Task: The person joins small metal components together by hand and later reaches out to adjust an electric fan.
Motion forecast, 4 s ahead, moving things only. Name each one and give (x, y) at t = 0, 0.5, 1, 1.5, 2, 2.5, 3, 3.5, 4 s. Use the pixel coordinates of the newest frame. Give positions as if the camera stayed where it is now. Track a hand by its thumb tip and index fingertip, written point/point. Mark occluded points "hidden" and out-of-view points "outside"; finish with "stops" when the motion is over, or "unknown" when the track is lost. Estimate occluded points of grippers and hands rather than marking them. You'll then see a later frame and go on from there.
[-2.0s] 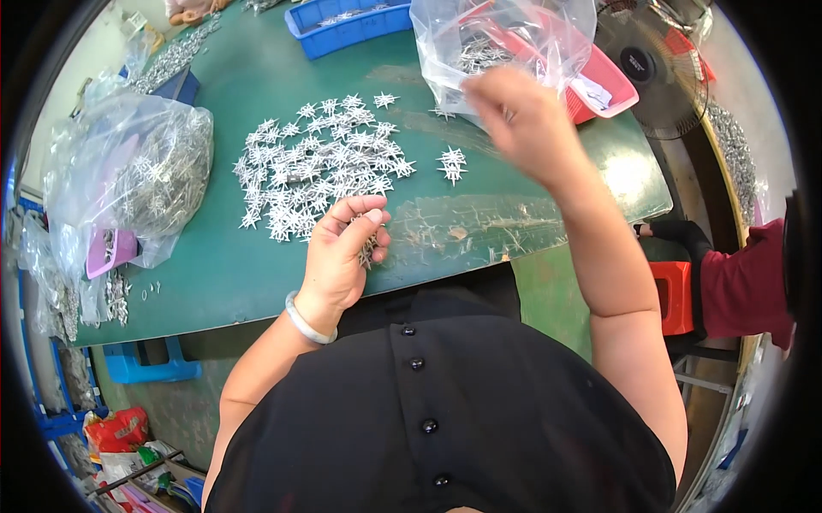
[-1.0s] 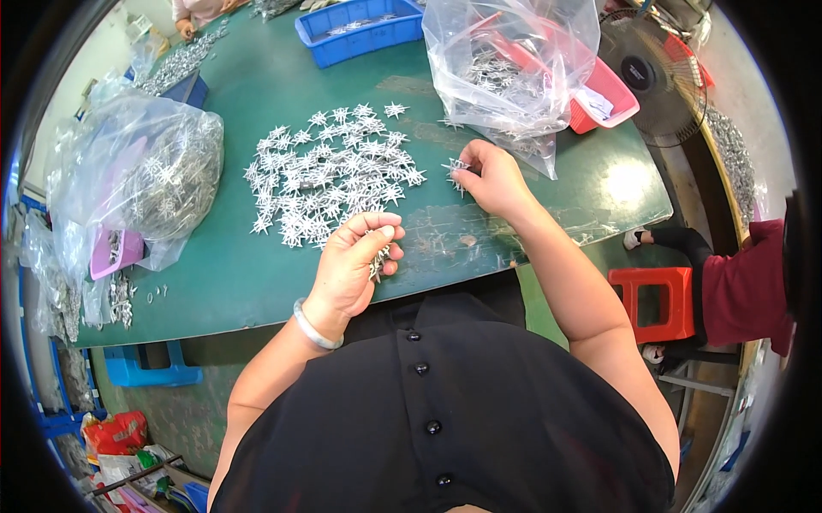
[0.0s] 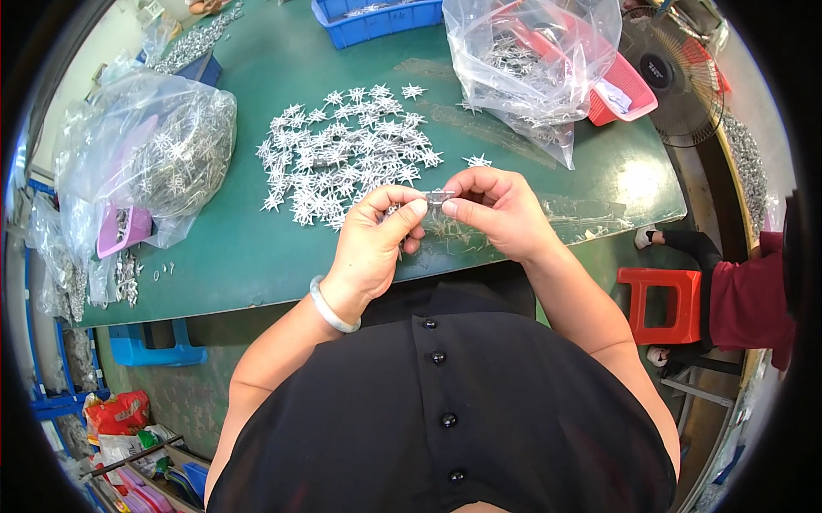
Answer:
bunch of silver star-shaped metal pieces: (396, 221) (386, 217) (389, 215) (388, 249) (391, 223) (385, 232) (387, 238) (389, 241) (382, 235)
silver star-shaped metal piece: (437, 199) (436, 202) (526, 27) hidden hidden hidden hidden hidden hidden
silver star-shaped metal piece: (477, 163) (477, 163) (477, 163) (477, 166) (433, 209) (427, 211) stops
left hand: (419, 204)/(420, 200) (418, 206)/(420, 200) (414, 207)/(417, 200) (400, 211)/(406, 204) (423, 216)/(422, 209) (423, 221)/(422, 218) (420, 226)/(418, 219) (420, 229)/(415, 224) (418, 221)/(420, 222)
right hand: (449, 207)/(446, 198) (448, 209)/(448, 199) (531, 50)/(533, 34) (480, 179)/(493, 163) (445, 213)/(434, 181) (443, 209)/(437, 184) (441, 210)/(435, 206) stops

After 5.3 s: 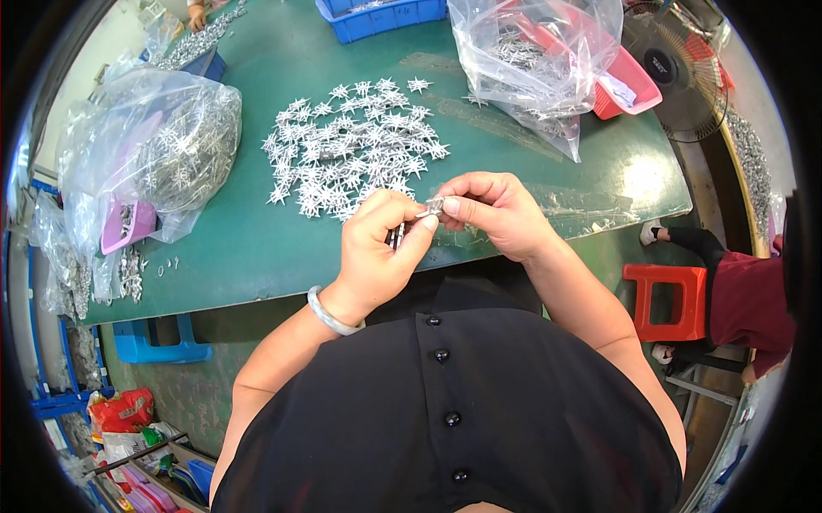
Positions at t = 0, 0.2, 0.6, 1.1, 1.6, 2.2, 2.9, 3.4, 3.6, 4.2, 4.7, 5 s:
bunch of silver star-shaped metal pieces: (396, 235) (391, 232) (411, 270) (395, 268) (389, 258) (382, 248) (395, 244) (389, 242) (389, 243) (388, 245) stops
silver star-shaped metal piece: (434, 206) (435, 208) (444, 230) (451, 244) (444, 241) (436, 221) (444, 219) (439, 227) (436, 225) (427, 216) (417, 209) (412, 205)
left hand: (424, 221)/(420, 217) (426, 222)/(423, 223) (426, 229)/(431, 236) (432, 248)/(439, 246) (430, 248)/(439, 230) (420, 233)/(427, 229) (429, 232)/(431, 232) (422, 230)/(428, 237) (418, 227)/(426, 238) (406, 220)/(417, 226) (391, 210)/(410, 215) (386, 205)/(404, 213)
right hand: (449, 200)/(438, 202) (452, 205)/(440, 207) (466, 222)/(450, 225) (470, 254)/(461, 243) (467, 244)/(460, 235) (456, 231)/(450, 218) (463, 212)/(455, 214) (456, 213)/(451, 219) (458, 213)/(449, 217) (448, 215)/(438, 212) (441, 208)/(431, 207) (435, 205)/(427, 204)

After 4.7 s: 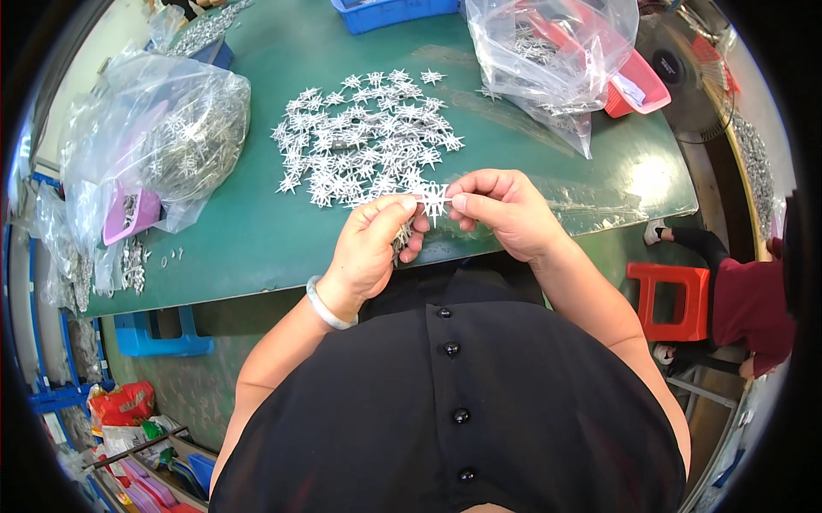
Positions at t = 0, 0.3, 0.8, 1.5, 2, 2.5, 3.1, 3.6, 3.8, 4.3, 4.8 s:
bunch of silver star-shaped metal pieces: (402, 237) (397, 235) (397, 228) (390, 223) (389, 233) hidden hidden hidden hidden hidden hidden
silver star-shaped metal piece: (489, 94) (489, 94) (489, 94) hidden hidden hidden (510, 133) (426, 174) (436, 191) (438, 199) (432, 199)
left hand: (406, 200)/(425, 206) (402, 195)/(419, 203) (401, 189)/(418, 194) (381, 186)/(393, 198) (398, 199)/(397, 201) (114, 115)/(114, 110) (92, 88)/(94, 83) (423, 197)/(424, 173) (425, 200)/(425, 185) (414, 205)/(418, 195) (407, 208)/(416, 196)
right hand: (458, 199)/(447, 199) (452, 197)/(443, 195) (450, 192)/(440, 188) (491, 108)/(492, 101) (496, 141)/(502, 130) (513, 137)/(500, 120) (521, 135)/(508, 118) (450, 174)/(435, 141) (453, 192)/(439, 158) (453, 204)/(445, 190) (453, 203)/(445, 191)

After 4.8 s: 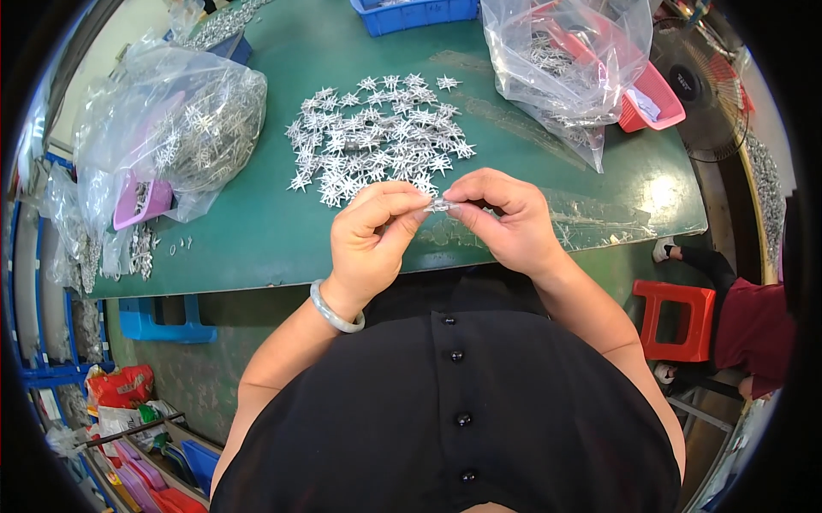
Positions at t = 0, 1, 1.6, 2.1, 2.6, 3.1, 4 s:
silver star-shaped metal piece: (438, 205) (431, 203) (431, 206) (433, 210) (388, 210) (370, 218) hidden
silver star-shaped metal piece: hidden hidden hidden hidden hidden (445, 176) (444, 205)
left hand: (414, 212)/(423, 201) (416, 213)/(419, 202) (413, 216)/(420, 203) (415, 222)/(424, 211) (373, 203)/(384, 197) (380, 217)/(386, 205) (435, 210)/(435, 206)
right hand: (459, 210)/(452, 198) (449, 212)/(448, 205) (451, 209)/(445, 199) (454, 211)/(445, 199) (469, 167)/(464, 154) (465, 190)/(461, 172) (460, 207)/(448, 183)

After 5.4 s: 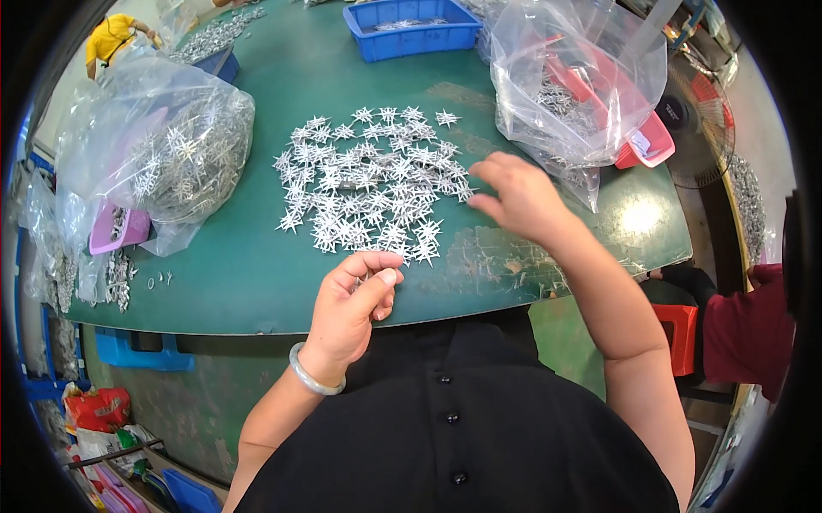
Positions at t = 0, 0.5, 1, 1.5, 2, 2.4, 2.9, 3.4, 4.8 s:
silver star-shaped metal piece: hidden (449, 235) (441, 253) (443, 250) (437, 252) (434, 254) (362, 254) (378, 291) hidden
silver star-shaped metal piece: hidden hidden hidden hidden hidden hidden (425, 247) (425, 252) (431, 271)
left hand: (387, 273)/(397, 261) (431, 258)/(428, 232) (431, 260)/(434, 250) (430, 259)/(432, 252) (428, 258)/(431, 239) (426, 259)/(431, 239) (349, 260)/(359, 239) (381, 261)/(386, 256) (423, 272)/(425, 266)
right hand: (481, 194)/(480, 175) (472, 235)/(456, 218) (457, 256)/(453, 203) (456, 257)/(452, 206) (458, 254)/(457, 214) (457, 255)/(452, 226) (433, 260)/(445, 240) (440, 263)/(446, 250) (444, 273)/(444, 267)

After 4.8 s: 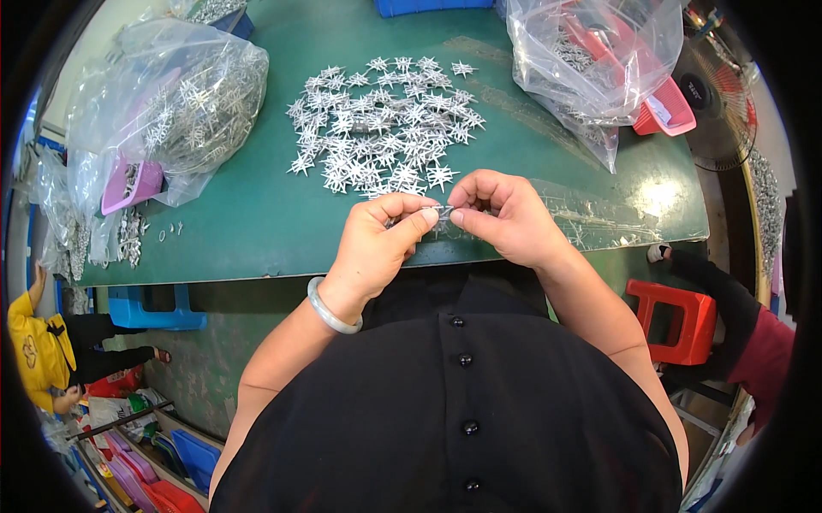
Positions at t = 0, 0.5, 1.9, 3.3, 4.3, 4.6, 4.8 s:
silver star-shaped metal piece: (443, 213) (483, 151) hidden hidden hidden hidden hidden
silver star-shaped metal piece: (439, 176) (439, 176) (436, 196) (448, 195) stops
left hand: (434, 212)/(437, 208) (421, 210)/(428, 201) (426, 201)/(425, 197) (430, 208)/(435, 192) stops
right hand: (456, 215)/(457, 210) (507, 146)/(505, 144) (447, 204)/(452, 197) (456, 201)/(453, 191) (460, 206)/(457, 183) (462, 207)/(458, 187) (463, 208)/(458, 191)

